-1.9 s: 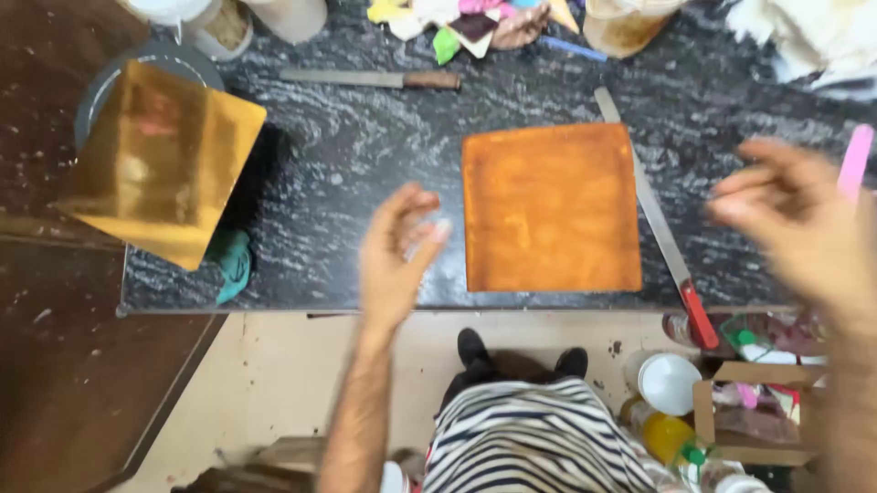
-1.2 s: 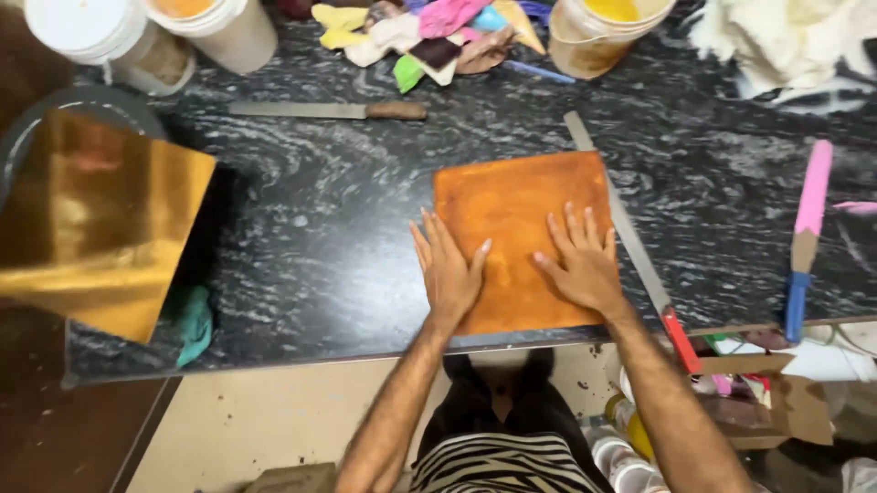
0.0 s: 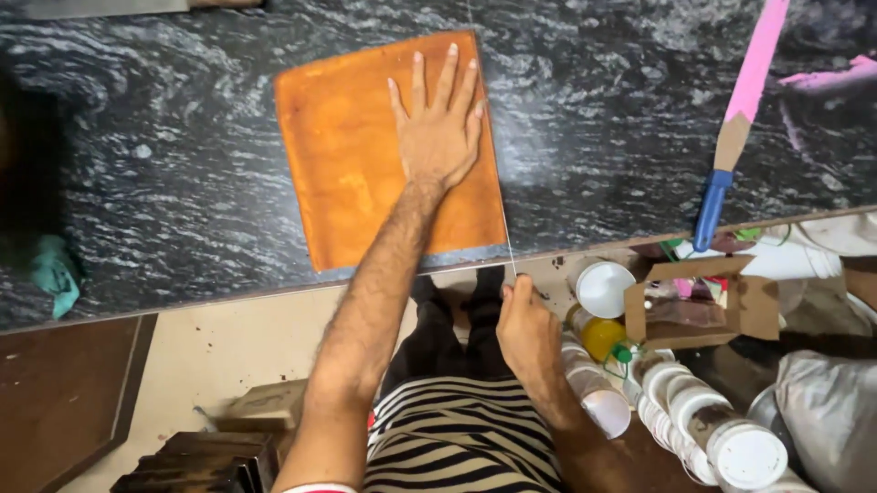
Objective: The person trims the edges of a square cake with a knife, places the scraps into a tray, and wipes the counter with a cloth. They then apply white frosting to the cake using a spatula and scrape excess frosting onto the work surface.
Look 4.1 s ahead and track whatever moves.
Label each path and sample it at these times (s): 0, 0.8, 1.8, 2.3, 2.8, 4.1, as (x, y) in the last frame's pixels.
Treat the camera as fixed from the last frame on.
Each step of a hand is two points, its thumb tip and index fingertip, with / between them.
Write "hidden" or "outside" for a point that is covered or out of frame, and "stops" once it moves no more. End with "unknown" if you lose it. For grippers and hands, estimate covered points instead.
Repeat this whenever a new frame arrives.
square sponge cake: (389, 153) (389, 153) (389, 153) (389, 153) (389, 153) (361, 172)
long knife with red handle: (497, 171) (494, 154) (492, 142) (529, 160) (490, 129) (547, 128)
strip of cake crust: hidden hidden (503, 135) (547, 138) (548, 107) (548, 107)
left hand: (479, 106)/(473, 58) (485, 143)/(478, 98) (486, 141)/(480, 96) (478, 117)/(471, 75) (471, 68)/(466, 29) (336, 63)/(312, 75)
right hand: (504, 289)/(517, 290) (502, 277)/(515, 279) (493, 254)/(506, 254) (523, 269)/(534, 268) (504, 237)/(513, 237) (378, 296)/(427, 246)

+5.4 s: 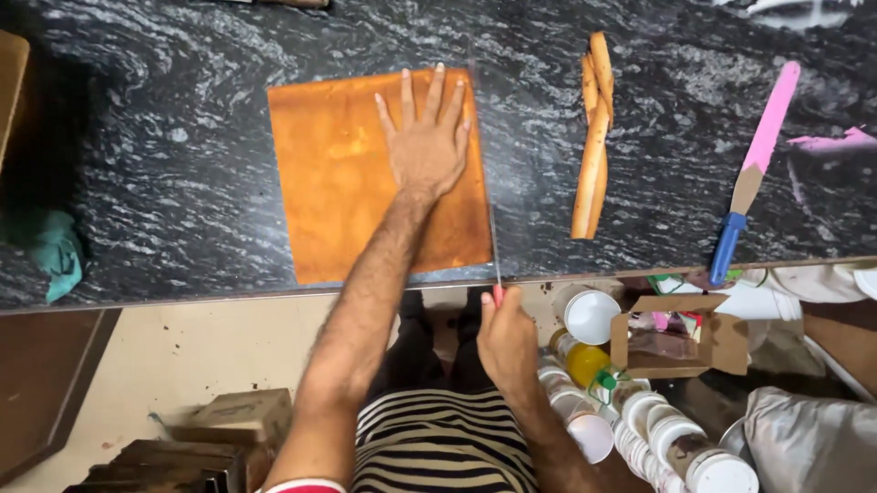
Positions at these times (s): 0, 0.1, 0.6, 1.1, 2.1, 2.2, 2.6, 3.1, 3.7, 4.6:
square sponge cake: (380, 175) (380, 175) (380, 175) (380, 175) (380, 175) (380, 175) (380, 175) (380, 175) (379, 173) (350, 173)
long knife with red handle: (486, 185) (483, 183) (479, 192) (484, 187) (485, 183) (483, 165) (483, 161) (479, 211) (548, 181) (454, 185)
strip of cake crust: hidden hidden hidden hidden hidden hidden (492, 143) (488, 151) (569, 122) (548, 124)
left hand: (467, 121)/(457, 79) (470, 123)/(466, 81) (464, 115)/(458, 72) (478, 152)/(475, 113) (478, 152)/(475, 112) (478, 152)/(476, 112) (481, 151)/(478, 109) (478, 152)/(474, 110) (491, 90)/(468, 89) (434, 139)/(421, 97)
right hand: (486, 296)/(500, 298) (483, 292)/(501, 294) (488, 310)/(505, 313) (491, 306)/(507, 308) (491, 303)/(505, 300) (485, 272)/(499, 274) (484, 270)/(497, 272) (487, 323)/(501, 320) (545, 289)/(561, 287) (476, 289)/(492, 287)

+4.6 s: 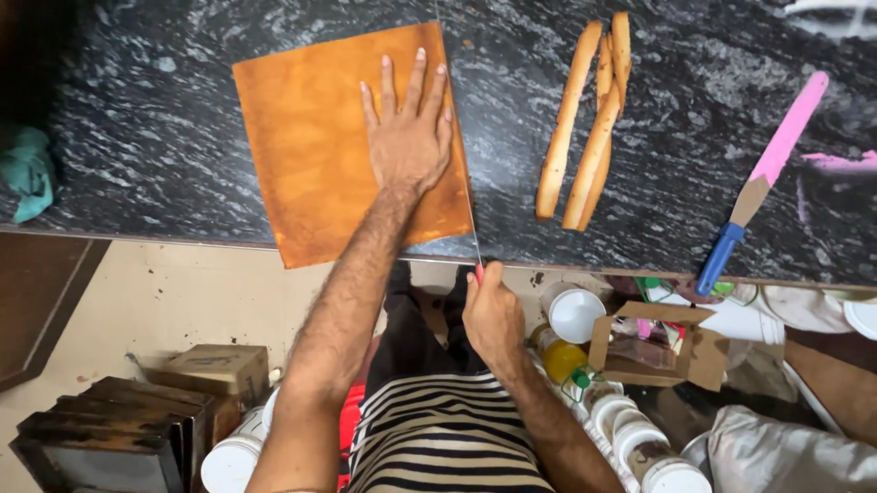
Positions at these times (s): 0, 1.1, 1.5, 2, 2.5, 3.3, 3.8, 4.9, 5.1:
square sponge cake: (354, 142) (354, 142) (354, 142) (354, 142) (354, 142) (354, 142) (354, 142) (387, 159) (371, 159)
long knife with red handle: (462, 164) (467, 150) (468, 146) (470, 163) (491, 164) (464, 139) (468, 181) (499, 125) (499, 125)
strip of cake crust: hidden hidden (468, 116) (476, 118) (498, 108) (521, 115) stops
left hand: (447, 113)/(440, 66) (454, 128)/(447, 78) (455, 126)/(448, 77) (456, 122)/(449, 76) (441, 93)/(433, 47) (438, 60)/(434, 16) (445, 62)/(434, 15) (291, 197)/(285, 203) (257, 184)/(302, 201)
right hand: (470, 275)/(486, 275) (470, 269)/(486, 271) (473, 263)/(487, 261) (481, 279)/(494, 274) (492, 271)/(506, 270) (474, 254)/(487, 243) (473, 296)/(486, 297) (465, 186)/(478, 190) (443, 187)/(450, 188)

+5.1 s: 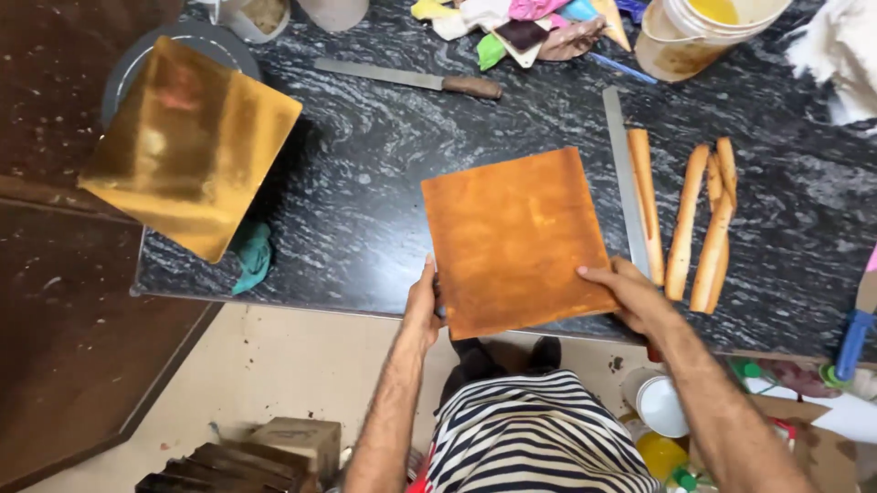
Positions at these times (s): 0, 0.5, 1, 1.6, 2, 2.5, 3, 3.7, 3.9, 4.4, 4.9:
square sponge cake: (517, 242) (499, 230) (358, 322) (513, 229) (527, 223) (531, 217) (530, 220) (526, 223) (525, 222) (526, 221) (525, 232)
long knife with red handle: (633, 226) (633, 226) (633, 226) (648, 225) (530, 254) (495, 254) (468, 235) (462, 260) (456, 276) (465, 279) (621, 255)
left hand: (428, 259)/(455, 274) (444, 254)/(477, 230) (336, 244)/(403, 216) (435, 254)/(403, 228) (451, 230)/(432, 200) (457, 224)/(437, 193) (455, 227)/(435, 198) (421, 217)/(430, 187) (422, 217)/(430, 186) (408, 217)/(422, 187) (512, 234)/(483, 192)
right hand: (586, 269)/(586, 269) (576, 258)/(562, 264) (680, 337)/(664, 316) (649, 345)/(672, 309) (563, 380)/(549, 383) (504, 370)/(494, 384) (477, 348)/(468, 363) (470, 365)/(463, 381) (471, 383)/(464, 397) (473, 390)/(469, 397) (598, 376)/(600, 375)

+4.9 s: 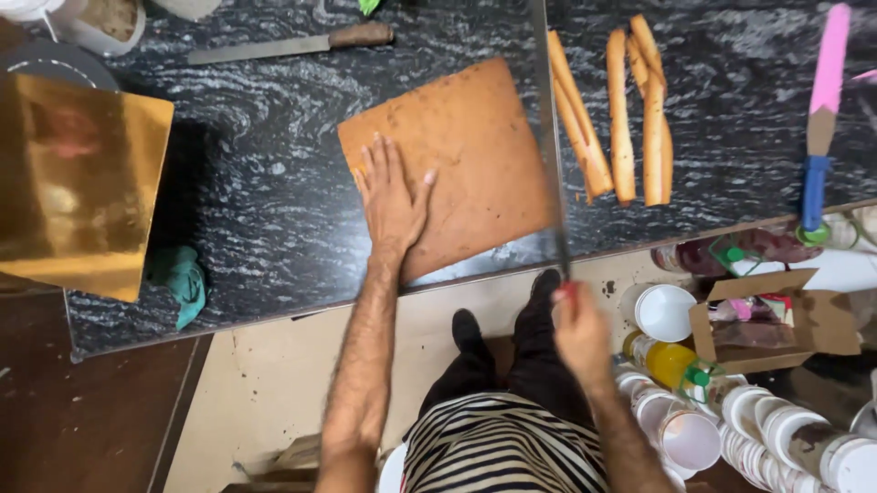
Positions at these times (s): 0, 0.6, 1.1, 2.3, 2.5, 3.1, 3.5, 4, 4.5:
long knife with red handle: (552, 164) (579, 115) stops
spatula with blue handle: (824, 118) outside outside (553, 181) (525, 162) (595, 236) (576, 265) (787, 102) (787, 102)
thin flat piece of cake: hidden (426, 180) (430, 197) (357, 222) (346, 227) (390, 236) (393, 217) (473, 191) (507, 187)
left hand: (432, 174)/(388, 139) (444, 197)/(420, 144) (422, 208)/(406, 203) (334, 234)/(343, 209) (324, 244)/(335, 215) (364, 246)/(371, 227) (376, 237)/(376, 211) (465, 220)/(469, 195) (533, 222)/(519, 212)
right hand: (561, 293)/(564, 291) (854, 172)/outside outside (590, 229)/(569, 192) (561, 191)/(546, 164) (648, 275)/(624, 244) (641, 287)/(606, 256) (711, 156)/(727, 122) (521, 151)/(510, 135)

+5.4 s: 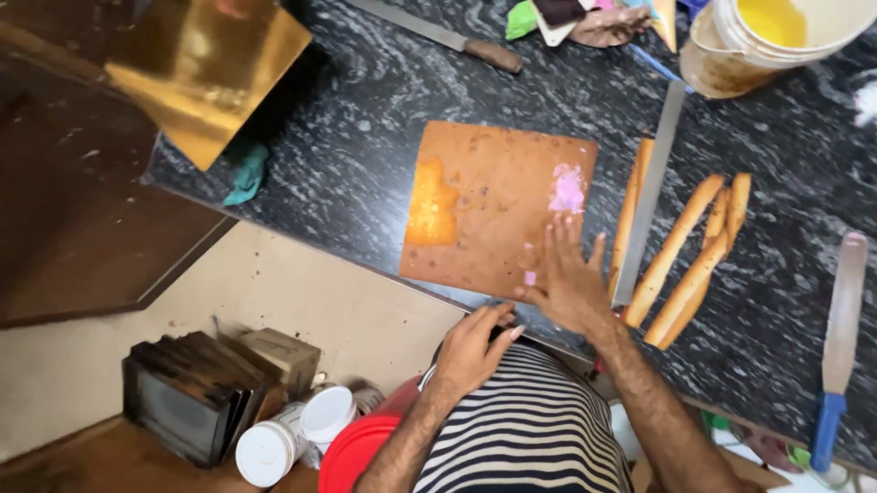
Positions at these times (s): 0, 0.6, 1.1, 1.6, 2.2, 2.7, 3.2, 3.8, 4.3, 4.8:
spatula with blue handle: (840, 349) (840, 349) (840, 349) outside outside outside (824, 362) (843, 417) (829, 462) outside
square gold cake board: (206, 62) (206, 62) (216, 29) (485, 212) (744, 321) (779, 338) (800, 320) (848, 311) (806, 279) (241, 202)
thin flat piece of cake: (537, 249) (571, 244) stops
left hand: (514, 328)/(511, 304) (338, 231)/(324, 215) (293, 61)/(283, 64) (425, 277)/(425, 247) (672, 314)/(662, 280) (717, 295)/(714, 259) (732, 285)/(726, 241) (770, 260)/(769, 227) (706, 221)/(719, 197) (135, 230)/(160, 174)
right hand: (516, 290)/(554, 226) (543, 278)/(571, 224) (640, 353)/(673, 342) outside outside outside (771, 384)/(780, 343) (785, 438)/(790, 398) (793, 485)/(801, 447) (726, 310)/(721, 292)

